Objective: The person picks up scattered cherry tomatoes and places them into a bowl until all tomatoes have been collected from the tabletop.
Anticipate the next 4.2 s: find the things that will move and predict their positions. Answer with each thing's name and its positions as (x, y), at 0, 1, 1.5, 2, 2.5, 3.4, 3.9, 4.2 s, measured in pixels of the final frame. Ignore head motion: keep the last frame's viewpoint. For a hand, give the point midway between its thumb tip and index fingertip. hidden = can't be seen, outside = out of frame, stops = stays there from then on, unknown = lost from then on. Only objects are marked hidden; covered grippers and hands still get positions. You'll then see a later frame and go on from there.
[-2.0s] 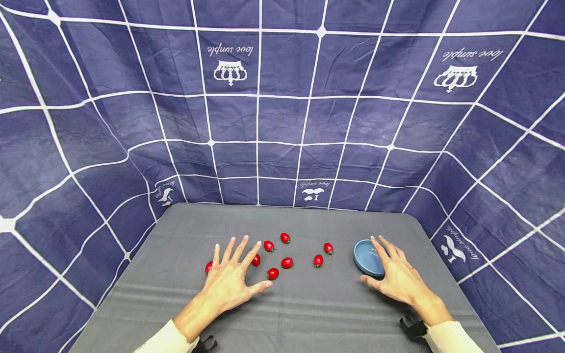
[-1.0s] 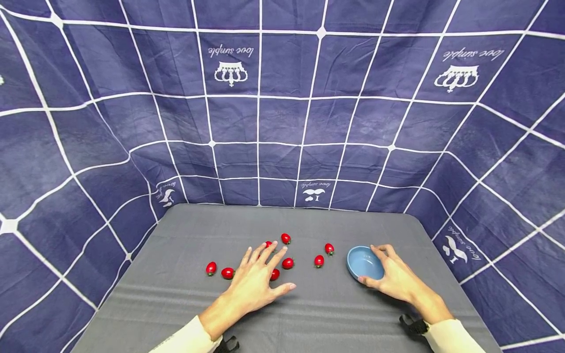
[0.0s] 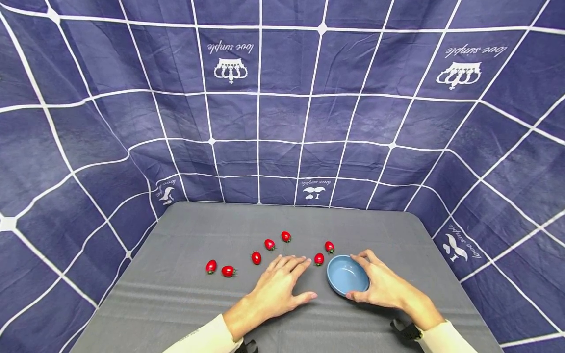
small blue bowl: (348, 277) (322, 287) (307, 288) stops
left hand: (310, 282) (304, 290) (289, 294) (283, 291) (275, 277) (270, 277) (274, 271) (281, 270)
right hand: (347, 279) (319, 291) (305, 293) stops

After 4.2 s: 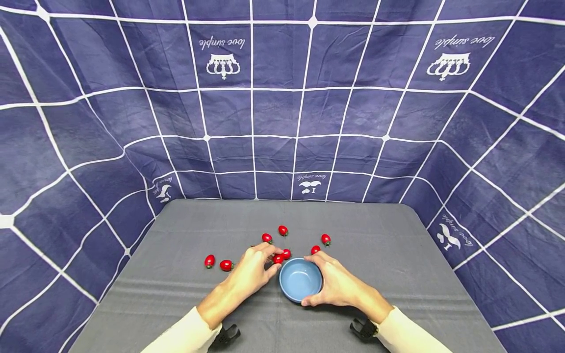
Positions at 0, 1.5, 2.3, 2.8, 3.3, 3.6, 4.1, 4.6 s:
red cherry tomato: (278, 259) (306, 287) stops
left hand: (277, 263) (289, 267) (266, 261) (250, 261) (228, 264) (218, 266) (212, 267) (209, 264)

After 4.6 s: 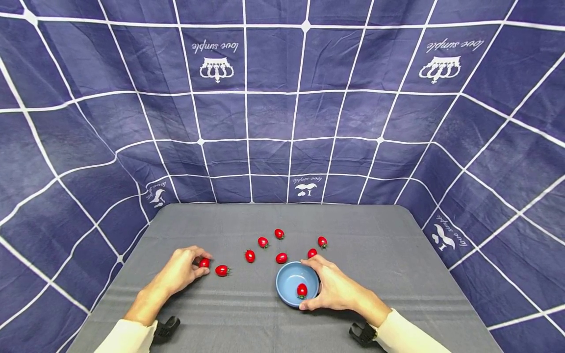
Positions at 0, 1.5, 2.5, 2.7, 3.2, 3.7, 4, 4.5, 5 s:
red cherry tomato: (204, 263) (240, 260) (281, 269) (283, 272) (287, 285) stops
left hand: (205, 269) (240, 266) (283, 278) (285, 279) (287, 279) (276, 275) (266, 272) (246, 271) (227, 274)

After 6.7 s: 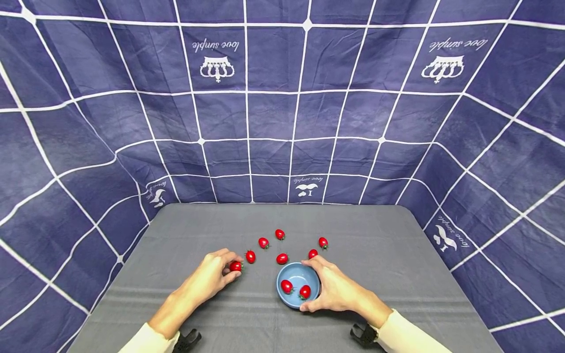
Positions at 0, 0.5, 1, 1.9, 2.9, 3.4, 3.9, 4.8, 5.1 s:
red cherry tomato: (236, 266) (248, 264) (266, 262) (289, 267) (293, 279) stops
left hand: (236, 272) (249, 271) (267, 270) (291, 274) (285, 270) (271, 265) (255, 262) (250, 264) (251, 265)

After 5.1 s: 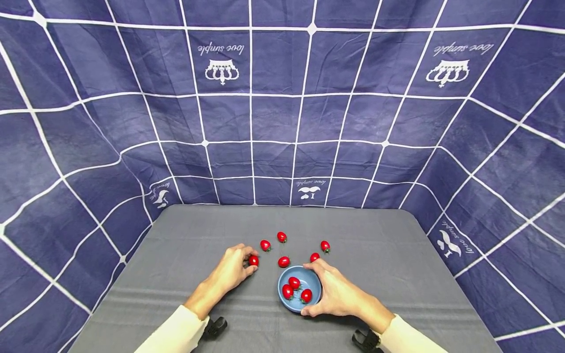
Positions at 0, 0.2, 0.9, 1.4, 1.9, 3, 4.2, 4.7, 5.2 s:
red cherry tomato: (253, 261) (254, 260) (256, 258) (262, 257) (268, 257) (291, 281) (298, 299) stops
left hand: (253, 267) (252, 266) (254, 264) (261, 263) (267, 264) (291, 286) (298, 289) (295, 280) (285, 265)

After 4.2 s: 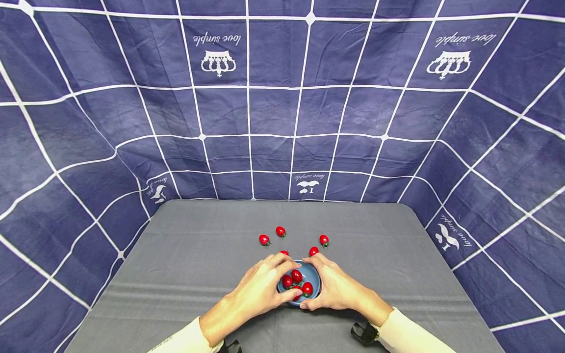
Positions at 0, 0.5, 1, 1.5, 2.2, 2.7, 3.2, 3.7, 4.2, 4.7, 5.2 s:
left hand: (297, 284) (294, 275) (284, 260) (275, 249) (265, 242) (264, 244) (263, 244) (263, 243) (262, 242) (263, 242) (270, 244)

